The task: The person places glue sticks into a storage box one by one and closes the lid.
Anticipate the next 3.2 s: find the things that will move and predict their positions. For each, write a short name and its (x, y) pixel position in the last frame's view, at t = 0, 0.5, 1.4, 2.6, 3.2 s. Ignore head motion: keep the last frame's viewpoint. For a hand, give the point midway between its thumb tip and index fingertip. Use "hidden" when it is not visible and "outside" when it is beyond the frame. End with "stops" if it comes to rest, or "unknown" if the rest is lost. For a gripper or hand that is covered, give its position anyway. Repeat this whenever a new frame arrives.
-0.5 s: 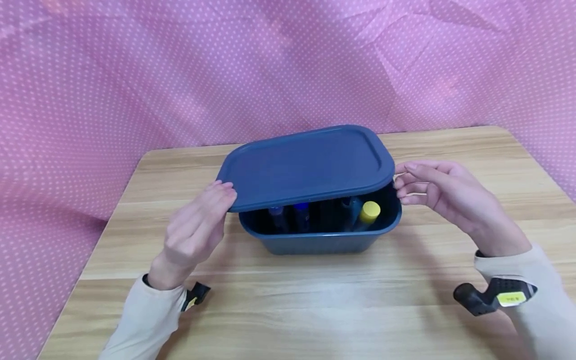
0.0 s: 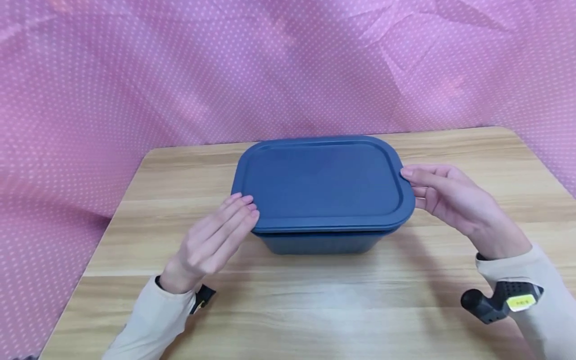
dark blue plastic box lid: (322, 183) (323, 175) (324, 181) (323, 191) (321, 195)
left hand: (247, 211) (220, 181) (232, 184) (240, 192) (280, 178)

